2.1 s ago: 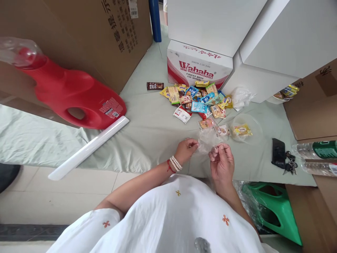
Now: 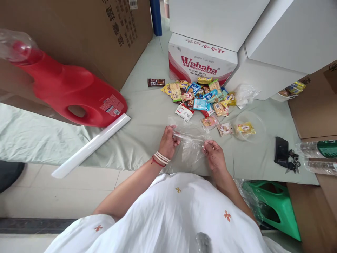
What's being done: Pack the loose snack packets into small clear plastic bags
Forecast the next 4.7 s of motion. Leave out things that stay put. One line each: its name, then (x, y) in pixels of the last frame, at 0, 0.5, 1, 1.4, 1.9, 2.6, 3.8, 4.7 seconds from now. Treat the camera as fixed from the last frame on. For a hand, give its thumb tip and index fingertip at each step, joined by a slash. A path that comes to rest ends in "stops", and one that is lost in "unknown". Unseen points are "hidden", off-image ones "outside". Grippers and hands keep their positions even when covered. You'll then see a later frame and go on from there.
thin clear plastic bag: (189, 144) (193, 145) (188, 149) (198, 151) (200, 151) (186, 154) (193, 140) (184, 147)
red and white snack packet: (208, 111) (208, 111) (208, 111) (208, 111) (207, 112) (186, 143) (190, 143) (186, 147)
left hand: (172, 124)/(175, 128) (179, 136)/(176, 142) (165, 146)/(170, 142) (179, 148)/(182, 137) (182, 141)/(182, 144) (165, 145)/(172, 142) (173, 146)/(182, 141) (168, 144)/(174, 138)
right hand: (204, 142)/(206, 144) (210, 142)/(212, 145) (206, 148)/(207, 149) (220, 154)/(221, 156) (206, 114)/(210, 109) (194, 150)/(191, 143) (205, 130)/(203, 125) (194, 152)/(183, 150)

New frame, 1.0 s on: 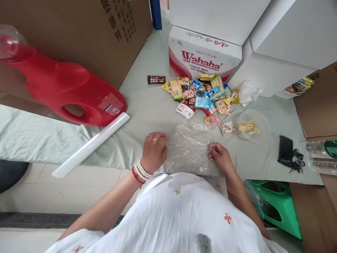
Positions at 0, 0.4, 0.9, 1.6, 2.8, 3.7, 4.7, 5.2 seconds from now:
thin clear plastic bag: (190, 148) (199, 150) (202, 150) (187, 153) (195, 139) (185, 146) (196, 146) (197, 144)
red and white snack packet: (209, 109) (209, 109) (209, 110) (187, 143) (192, 143) (187, 146) (191, 147) (197, 145)
left hand: (166, 145)/(171, 141) (180, 147)/(183, 136) (183, 140)/(183, 143) (166, 144)/(173, 141) (174, 145)/(183, 140) (169, 143)/(175, 137) (187, 144)/(188, 147) (193, 143)/(188, 132)
right hand: (208, 147)/(209, 149) (222, 154)/(223, 156) (208, 112)/(212, 107) (195, 149)/(192, 142) (207, 129)/(205, 123) (195, 151)/(184, 149) (197, 154)/(188, 155) (210, 146)/(211, 141)

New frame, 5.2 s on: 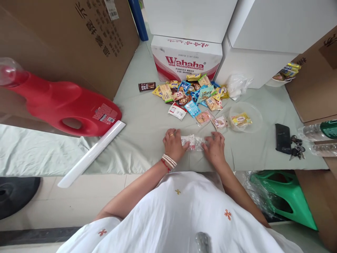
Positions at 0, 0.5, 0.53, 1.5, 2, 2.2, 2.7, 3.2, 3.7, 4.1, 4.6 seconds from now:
yellow snack packet: (241, 120) (241, 120) (241, 120) (241, 120) (257, 102) (256, 101) stops
clear plastic bowl: (245, 118) (245, 118) (245, 118) (241, 114) (263, 100) stops
thin clear plastic bag: (193, 142) (194, 140) (195, 141) (240, 110) (261, 97) stops
red and white snack packet: (192, 143) (194, 140) (196, 140) (240, 110) (261, 97) stops
thin clear plastic bag: hidden hidden hidden hidden hidden (243, 85) (215, 123) (201, 134) (195, 140) (195, 137) (193, 134)
left hand: (187, 142)/(181, 131) (194, 147)/(191, 135) (194, 147)/(191, 134) (170, 153)/(168, 150) (169, 154)/(170, 153) (169, 153)/(171, 153) (180, 143)/(184, 150) (189, 141)/(187, 143) (194, 139)/(190, 143) (187, 137)/(185, 139) (179, 132)/(181, 134)
right hand: (205, 142)/(206, 137) (191, 150)/(191, 140) (195, 149)/(193, 140) (232, 119)/(234, 117) (265, 104)/(264, 100) (244, 89)/(247, 84) (210, 128)/(212, 125) (204, 143)/(206, 144) (202, 144)/(202, 143) (204, 138)/(204, 139) (217, 142)/(222, 137)

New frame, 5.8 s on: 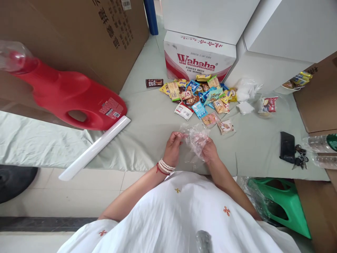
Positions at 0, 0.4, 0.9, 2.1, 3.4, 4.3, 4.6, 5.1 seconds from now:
thin clear plastic bag: (195, 140) (193, 138) (194, 143) (199, 143) (194, 152) (193, 148) (194, 152) (195, 142)
cream and red snack packet: (186, 95) (186, 95) (186, 95) (199, 106) (194, 145) (195, 142) stops
left hand: (182, 133)/(181, 138) (169, 122)/(170, 129) (182, 135)/(177, 135) (176, 149)/(182, 144) (176, 148)/(175, 136) (164, 147)/(173, 136) (173, 160)/(183, 153) (177, 135)/(172, 142)
right hand: (194, 138)/(195, 138) (217, 131)/(220, 133) (216, 133)/(219, 135) (199, 111)/(200, 104) (197, 149)/(193, 140) (210, 163)/(206, 162) (210, 144)/(207, 144) (212, 137)/(214, 144)

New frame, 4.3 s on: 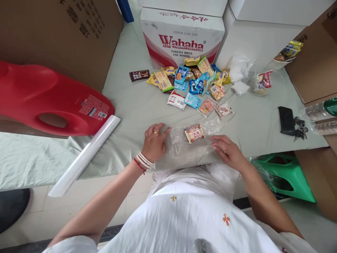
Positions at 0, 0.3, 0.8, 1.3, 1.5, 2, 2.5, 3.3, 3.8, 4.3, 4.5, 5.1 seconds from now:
thin clear plastic bag: (194, 138) (195, 141) (195, 131) (196, 130) (193, 127) (192, 131) (203, 126) (192, 127) (293, 76) (266, 86) stops
cream and red snack packet: (194, 133) (194, 133) (194, 133) (194, 133) (194, 133) (191, 129) (201, 127) (192, 127) (294, 77) (266, 86) stops
left hand: (164, 142)/(171, 129) (175, 153)/(185, 144) (175, 127)/(170, 135) (178, 123)/(168, 106) (176, 122)/(177, 119) (176, 126)/(177, 126) (192, 128)/(196, 119) (194, 127)/(188, 127) (157, 153)/(158, 151) (160, 155)/(163, 152) (161, 154)/(163, 152) (169, 144)/(170, 144)
right hand: (215, 148)/(210, 148) (211, 129)/(208, 130) (212, 121)/(215, 130) (193, 114)/(192, 114) (194, 112)/(193, 114) (191, 138)/(187, 136) (209, 125)/(216, 116) (195, 136)/(191, 125) (314, 68)/(307, 63) (270, 68)/(276, 71) (282, 65)/(282, 65) (236, 95)/(236, 100)

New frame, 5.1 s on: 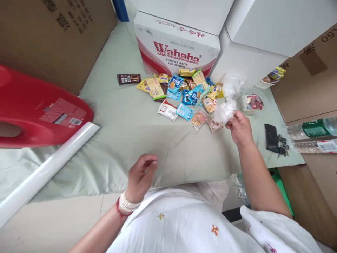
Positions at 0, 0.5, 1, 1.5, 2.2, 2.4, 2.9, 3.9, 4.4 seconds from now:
thin clear plastic bag: (225, 111) (185, 137) (185, 146) (188, 147) (185, 157) (189, 157) (185, 156) (181, 151) (193, 154)
left hand: (155, 161)/(157, 160) (174, 141)/(172, 141) (179, 143)/(174, 147) (169, 138)/(165, 139) (181, 144)/(177, 150) (184, 149)/(179, 159) (187, 150)/(184, 151) (155, 137)/(159, 130) (168, 160)/(170, 144)
right hand: (229, 113)/(228, 117) (198, 145)/(200, 147) (191, 146)/(191, 145) (207, 140)/(209, 142) (204, 166)/(203, 164) (197, 152)/(197, 151) (192, 147)/(193, 148) (207, 143)/(207, 146) (222, 122)/(223, 125)

